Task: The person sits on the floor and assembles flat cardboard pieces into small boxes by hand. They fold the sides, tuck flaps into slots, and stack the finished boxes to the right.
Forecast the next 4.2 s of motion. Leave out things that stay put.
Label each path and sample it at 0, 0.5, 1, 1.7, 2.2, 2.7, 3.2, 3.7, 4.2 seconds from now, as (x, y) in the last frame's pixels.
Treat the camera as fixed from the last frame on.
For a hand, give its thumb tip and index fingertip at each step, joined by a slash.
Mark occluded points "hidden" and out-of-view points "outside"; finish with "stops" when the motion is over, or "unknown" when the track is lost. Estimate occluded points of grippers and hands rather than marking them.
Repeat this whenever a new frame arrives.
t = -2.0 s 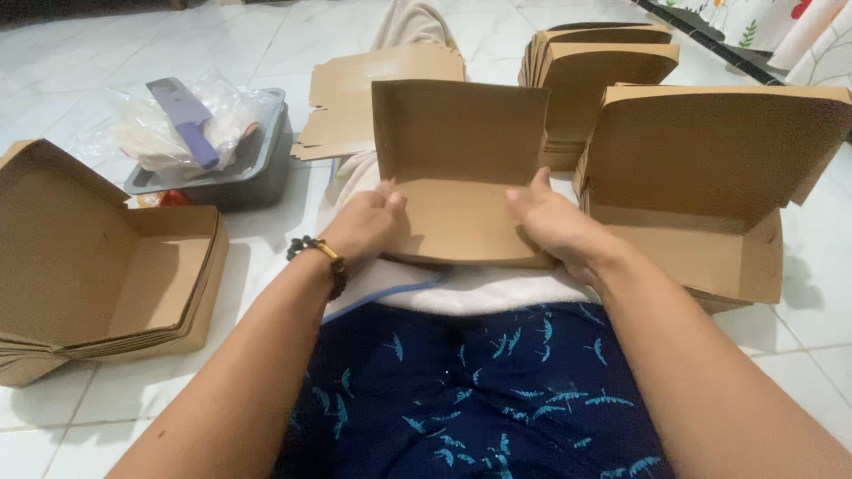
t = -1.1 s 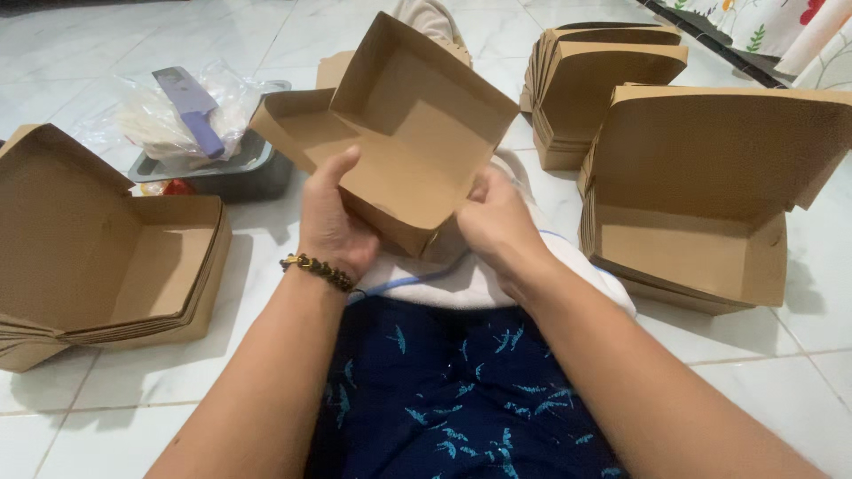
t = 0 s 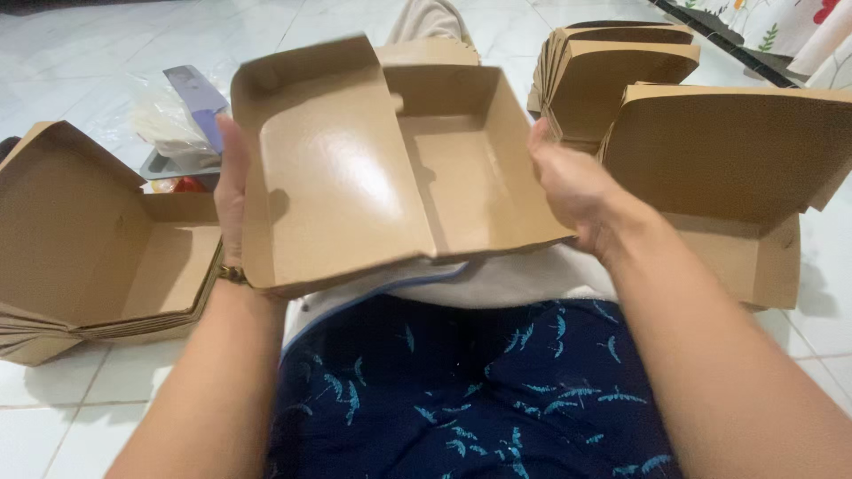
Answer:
folded cardboard box: (399, 173) (388, 194) (399, 196) (419, 192) (430, 211) (435, 191) (754, 73) (737, 166) (734, 169)
left hand: (221, 122)/(322, 102) (285, 149)/(347, 141) (289, 146)/(356, 143) (379, 121)/(349, 132) (373, 181)/(364, 168) (392, 127)/(385, 134) (584, 176)/(582, 88) (603, 267)/(604, 240) (602, 258)/(602, 222)
right hand: (535, 119)/(510, 142) (438, 156)/(426, 159) (444, 170)/(467, 204) (386, 229)/(397, 239) (373, 232)/(385, 255) (486, 216)/(495, 145) (677, 188)/(774, 179) (689, 281)/(682, 281) (644, 239)/(656, 224)

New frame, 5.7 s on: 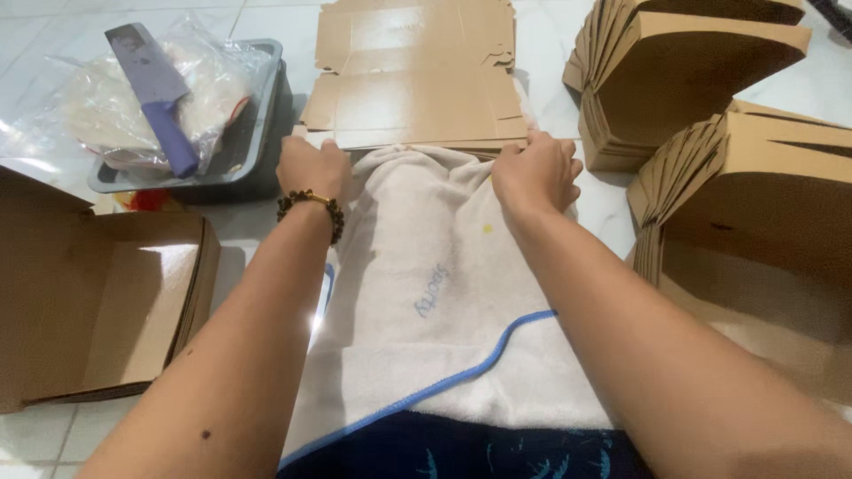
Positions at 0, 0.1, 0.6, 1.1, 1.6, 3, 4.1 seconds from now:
bunch of flat cardboard blanks: (415, 72) (414, 72) (420, 76) (402, 73) (390, 176) stops
left hand: (329, 145)/(308, 149) (332, 145)/(308, 144) (329, 130)/(310, 130) (285, 123)/(325, 152) (308, 228)/(296, 223) (329, 250)/(314, 253) (390, 255)/(346, 246)
right hand: (513, 149)/(526, 136) (508, 147)/(523, 135) (522, 127)/(508, 124) (509, 116)/(503, 99) (520, 221)/(510, 223) (499, 224)/(510, 217) (441, 255)/(465, 243)

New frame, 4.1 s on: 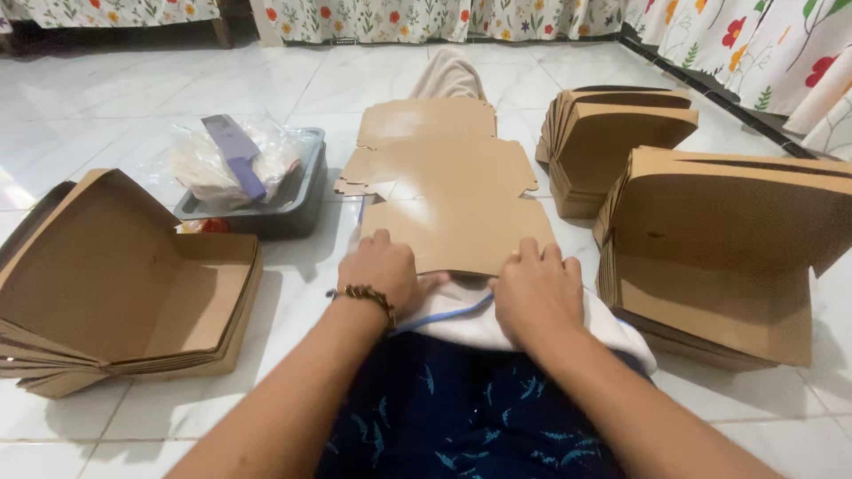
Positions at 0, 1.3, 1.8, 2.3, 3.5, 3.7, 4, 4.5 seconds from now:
bunch of flat cardboard blanks: (450, 202) (452, 198) (446, 198) (452, 197) (475, 264) (470, 264) (468, 256) (473, 262)
left hand: (440, 274)/(398, 263) (404, 219)/(406, 223) (426, 259)/(417, 245) (413, 240)/(354, 197) (509, 271)/(472, 236) (504, 271)/(469, 238) (503, 280)/(471, 244) (300, 212)/(312, 200)
right hand: (490, 279)/(513, 270) (519, 217)/(517, 214) (488, 234)/(509, 235) (537, 230)/(531, 208) (535, 246)/(547, 229) (534, 245)/(531, 240) (506, 279)/(514, 258) (431, 272)/(409, 239)

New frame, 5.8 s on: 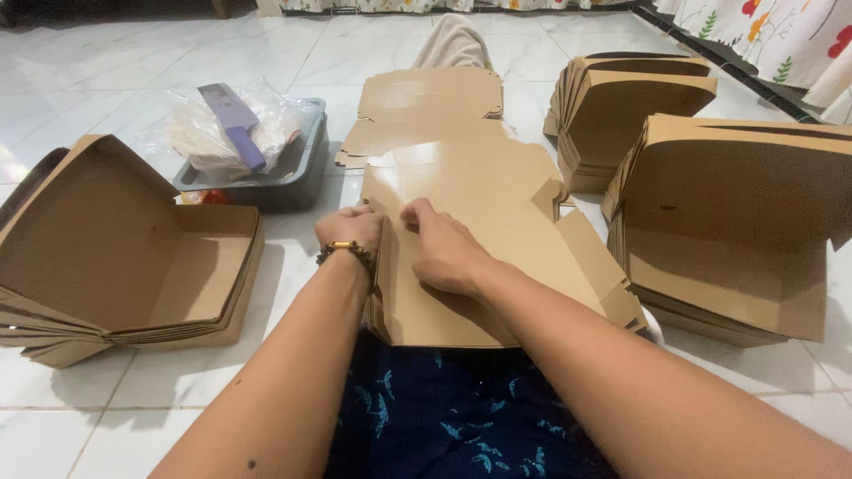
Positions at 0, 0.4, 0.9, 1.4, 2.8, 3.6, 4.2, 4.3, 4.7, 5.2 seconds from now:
bunch of flat cardboard blanks: (482, 239) (492, 239) (498, 241) (485, 245) (464, 182) (469, 194) (475, 189) (479, 185) (479, 180) (487, 186)
left hand: (383, 218)/(377, 216) (394, 215)/(400, 205) (414, 212)/(379, 206) (387, 192)/(379, 204) (422, 226)/(414, 212) (328, 203)/(359, 224) (375, 241)/(368, 243) (377, 241)/(356, 238) (392, 234)/(398, 207) (395, 232)/(391, 235)
right hand: (426, 258)/(406, 213) (423, 242)/(404, 181) (432, 242)/(410, 202) (426, 238)/(403, 199) (470, 217)/(489, 200) (487, 238)/(483, 235) (430, 245)/(423, 238) (419, 221)/(427, 218) (415, 211)/(422, 196) (430, 242)/(429, 229)

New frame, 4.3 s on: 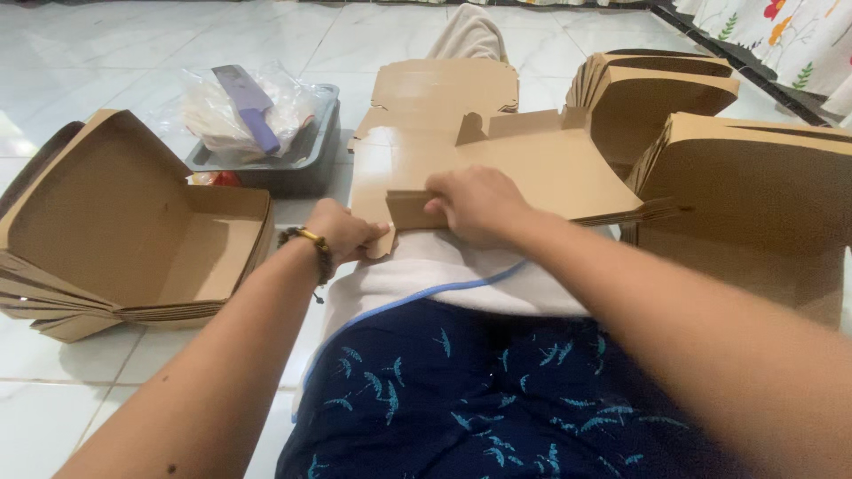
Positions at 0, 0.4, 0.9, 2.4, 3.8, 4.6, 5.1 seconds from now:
bunch of flat cardboard blanks: (495, 173) (495, 168) (503, 174) (429, 190) (447, 166) (435, 162) (424, 162)
left hand: (389, 225)/(368, 222) (404, 219)/(412, 191) (407, 217)/(404, 220) (315, 206)/(318, 207) (422, 198)/(415, 187) (434, 209)/(435, 195) (374, 149)/(398, 183)
right hand: (433, 207)/(441, 204) (429, 197)/(436, 182) (442, 228)/(442, 216) (455, 246)/(441, 233) (488, 249)/(494, 232) (508, 216)/(496, 191) (537, 224)/(515, 204)

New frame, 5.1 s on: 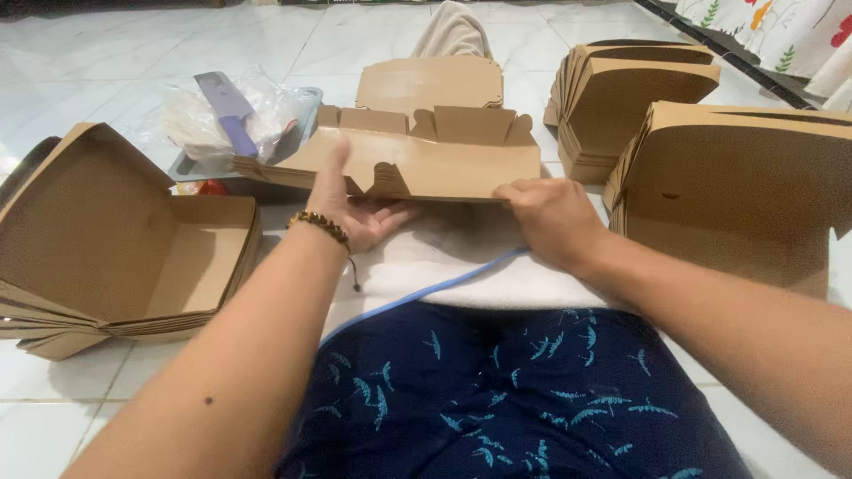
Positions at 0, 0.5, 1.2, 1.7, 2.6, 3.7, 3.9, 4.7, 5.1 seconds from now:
bunch of flat cardboard blanks: (406, 160) (398, 143) (417, 161) (418, 155) (467, 140) (453, 163) (453, 159) (465, 157) (455, 158)
left hand: (355, 148)/(382, 182) (400, 154)/(413, 148) (416, 202)/(425, 188) (402, 158)/(424, 178) (438, 169)/(405, 120) (407, 238)/(407, 231) (412, 237)/(408, 229) (435, 231)/(438, 176) (440, 215)/(441, 204)
right hand: (522, 217)/(499, 198) (482, 238)/(462, 194) (469, 217)/(459, 184) (467, 211)/(463, 186) (468, 205)/(484, 133) (514, 241)/(518, 225) (524, 231)/(524, 221) (505, 190)/(521, 197) (499, 223)/(496, 187)

